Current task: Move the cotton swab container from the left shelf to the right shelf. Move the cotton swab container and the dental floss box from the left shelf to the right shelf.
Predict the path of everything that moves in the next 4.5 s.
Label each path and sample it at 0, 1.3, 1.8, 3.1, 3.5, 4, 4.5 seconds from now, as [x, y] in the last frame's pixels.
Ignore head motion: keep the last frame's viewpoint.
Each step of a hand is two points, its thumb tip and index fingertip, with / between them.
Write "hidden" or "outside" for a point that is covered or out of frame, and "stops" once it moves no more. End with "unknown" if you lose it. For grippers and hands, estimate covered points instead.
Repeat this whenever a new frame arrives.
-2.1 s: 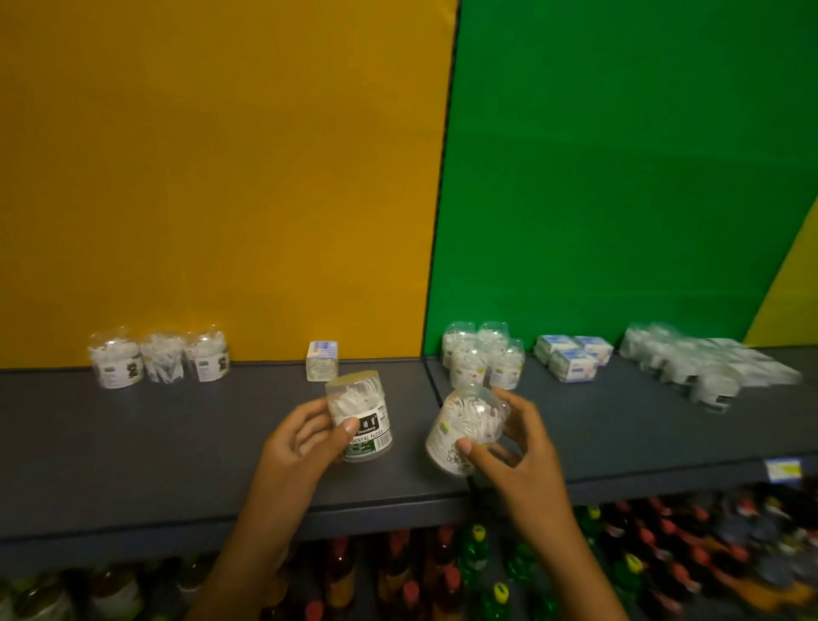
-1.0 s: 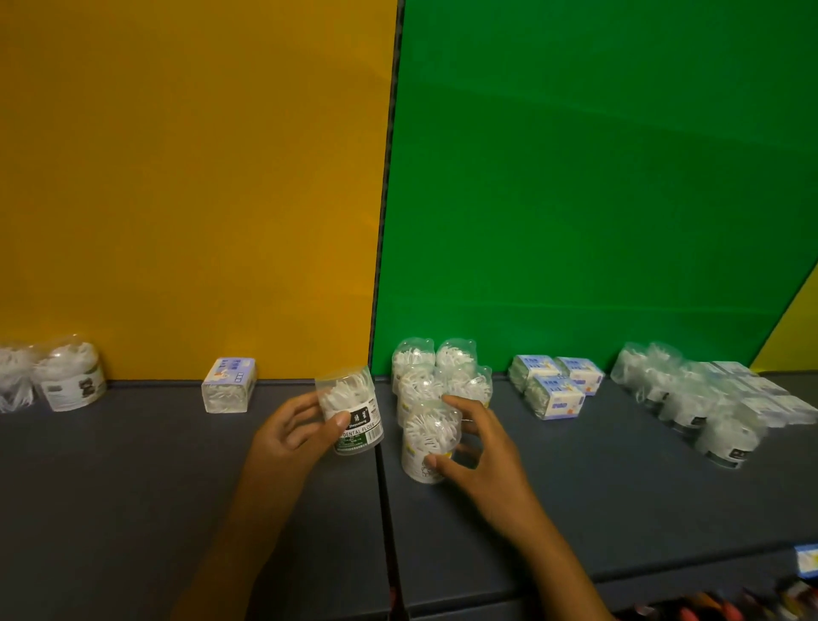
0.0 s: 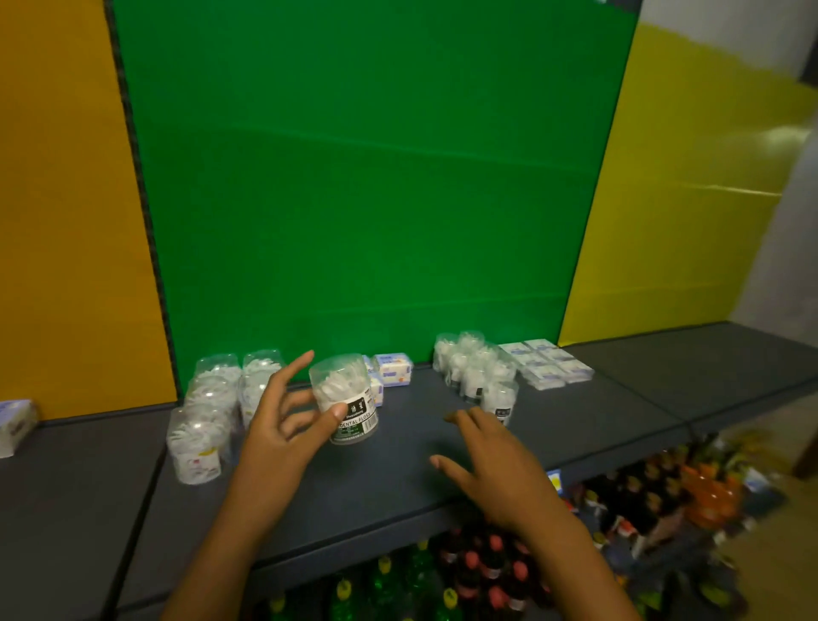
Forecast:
clear cylindrical swab container with black label: [345, 399] [548, 331] [566, 356] hidden [609, 399] hidden hidden
left hand: [342, 410]/[322, 356] [535, 346]/[519, 319] [543, 377]/[537, 344] [490, 417]/[453, 379] [364, 577]/[291, 523] outside unknown
right hand: [431, 452]/[443, 413] [556, 367]/[553, 354] [561, 362]/[552, 351] [533, 392]/[515, 351] [421, 493]/[395, 419] outside/[13, 606] outside

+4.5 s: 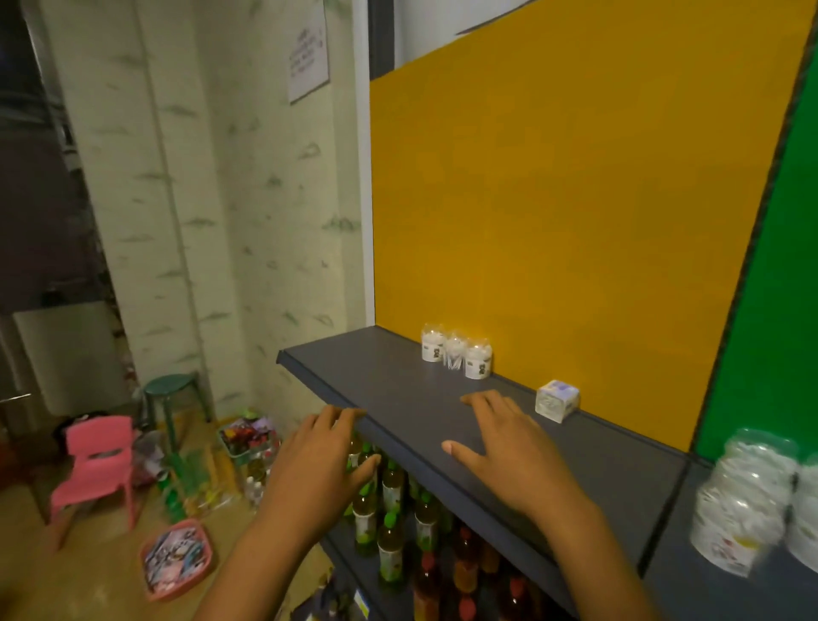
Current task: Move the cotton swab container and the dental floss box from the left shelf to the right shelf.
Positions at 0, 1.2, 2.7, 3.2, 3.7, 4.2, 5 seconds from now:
bear-shaped swab container with cartoon label: [433, 343] [433, 343] [433, 326] [432, 331] [445, 359] [477, 442] [662, 456]
bear-shaped swab container with cartoon label: [478, 359] [478, 359] [475, 355] [475, 363] [499, 390] [573, 531] outside
left hand: [385, 448]/[368, 398] [409, 339]/[409, 322] [422, 323]/[425, 309] [421, 328]/[423, 314] [431, 358]/[435, 337] [456, 443]/[466, 407] [650, 462]/[647, 416]
right hand: [442, 432]/[458, 389] [441, 344]/[458, 328] [455, 351]/[470, 327] [456, 353]/[474, 332] [474, 377]/[501, 348] [526, 496]/[575, 468] [779, 535]/outside

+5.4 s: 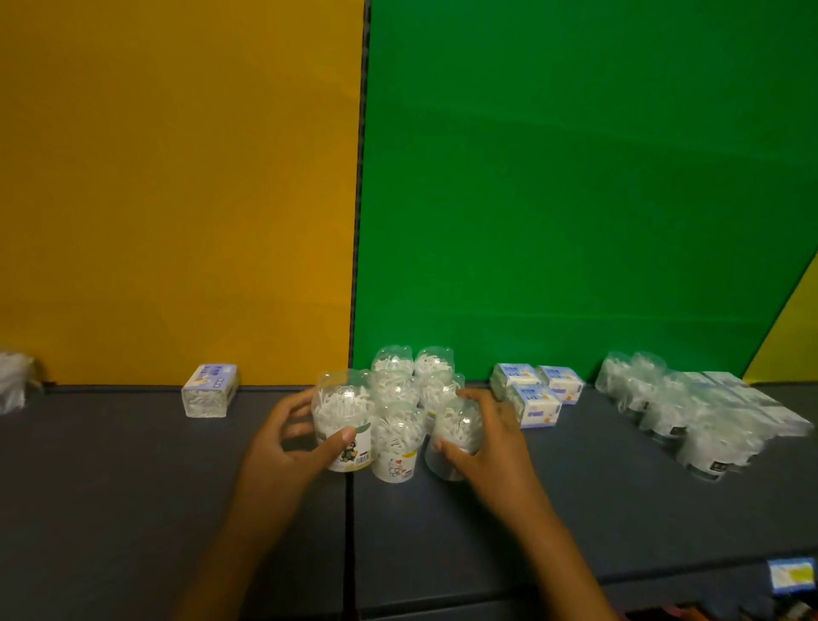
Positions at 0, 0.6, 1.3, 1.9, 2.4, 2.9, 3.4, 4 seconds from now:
bear-shaped swab container with cartoon label: [344, 421] [368, 480] [411, 491] stops
left hand: [352, 434]/[327, 391] [383, 501]/[351, 460] [424, 520]/[396, 465] [305, 503]/[267, 447] outside outside outside [12, 386]/outside
right hand: [439, 442]/[457, 392] [451, 452]/[461, 385] [491, 448]/[500, 398] [420, 451]/[433, 394] [123, 508]/[176, 429] outside/[44, 393] [22, 376]/[59, 334] [40, 386]/[73, 352]

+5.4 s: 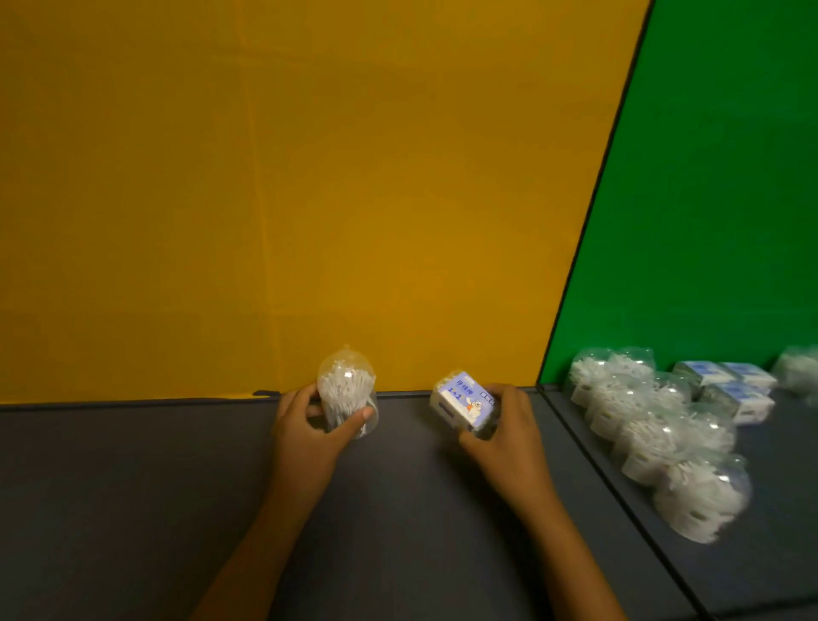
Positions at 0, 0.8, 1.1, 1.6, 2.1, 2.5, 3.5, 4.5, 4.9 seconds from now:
clear swab container with pointed dome lid: [348, 392] outside outside outside outside [815, 362] outside outside outside
blue and white dental floss box: [463, 402] outside outside outside outside [786, 400] stops
left hand: [367, 413]/[331, 381] outside/[810, 475] outside outside outside/[782, 365] outside/[770, 355] outside/[817, 439] outside outside
right hand: [461, 435]/[478, 393] outside outside outside outside [814, 413]/[796, 374] outside/[795, 375] outside outside

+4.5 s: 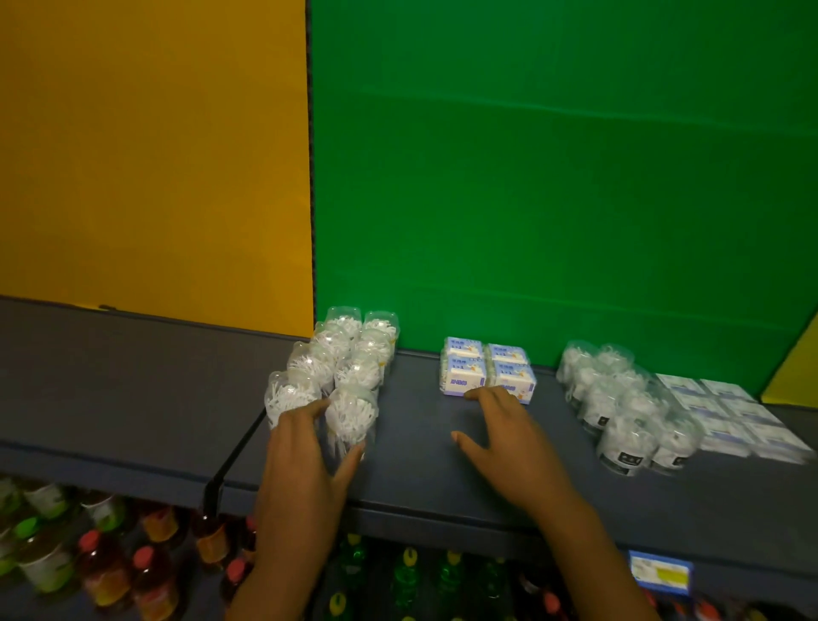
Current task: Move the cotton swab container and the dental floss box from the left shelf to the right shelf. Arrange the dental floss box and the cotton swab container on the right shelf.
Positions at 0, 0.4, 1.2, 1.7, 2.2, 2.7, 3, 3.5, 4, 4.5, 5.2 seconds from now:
flat clear dental floss box: [723, 435] [723, 435] [723, 435] [737, 433] [734, 432] [740, 433] [731, 432] [739, 431] [731, 432] [741, 432] [741, 432]
left hand: [361, 448]/[327, 407] [512, 455]/[488, 413] [817, 494]/[798, 454] [748, 444]/[730, 397] [739, 445]/[730, 402] [775, 453]/[725, 387] [770, 452]/[700, 382] [785, 454]/[701, 383] [743, 451]/[703, 393] [790, 432]/[764, 383] [651, 447]/[649, 418]
right hand: [451, 427]/[463, 391] [589, 449]/[597, 408] outside [794, 449]/[790, 415] [791, 454]/[779, 420] [790, 461]/[763, 393] [788, 459]/[754, 394] [791, 459]/[760, 393] [780, 458]/[760, 404] [785, 436]/[776, 396] [699, 438]/[689, 416]

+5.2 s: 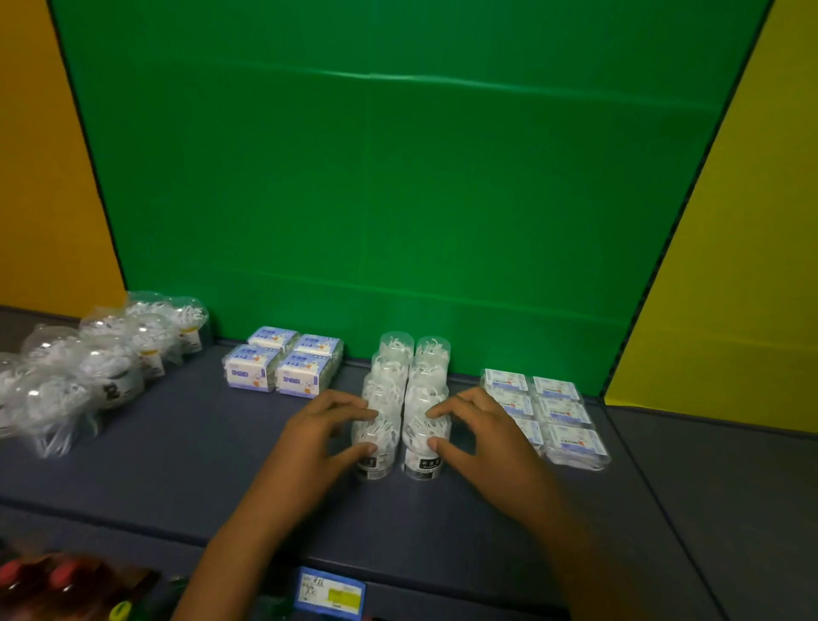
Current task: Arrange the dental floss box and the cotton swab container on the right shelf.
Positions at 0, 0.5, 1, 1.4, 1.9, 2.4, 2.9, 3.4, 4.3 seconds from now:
left hand: [372, 448]/[379, 414] [371, 441]/[376, 407] [381, 440]/[374, 381] [359, 367]/[361, 345] [369, 344]/[372, 333] [373, 339]/[371, 325] [288, 374]/[286, 343] [220, 382]/[221, 344] [248, 375]/[250, 326]
right hand: [428, 439]/[426, 413] [422, 440]/[425, 413] [410, 448]/[422, 386] [432, 380]/[441, 361] [440, 355]/[449, 344] [436, 351]/[449, 336] [381, 357]/[396, 322] [282, 384]/[291, 345] [294, 377]/[306, 334]

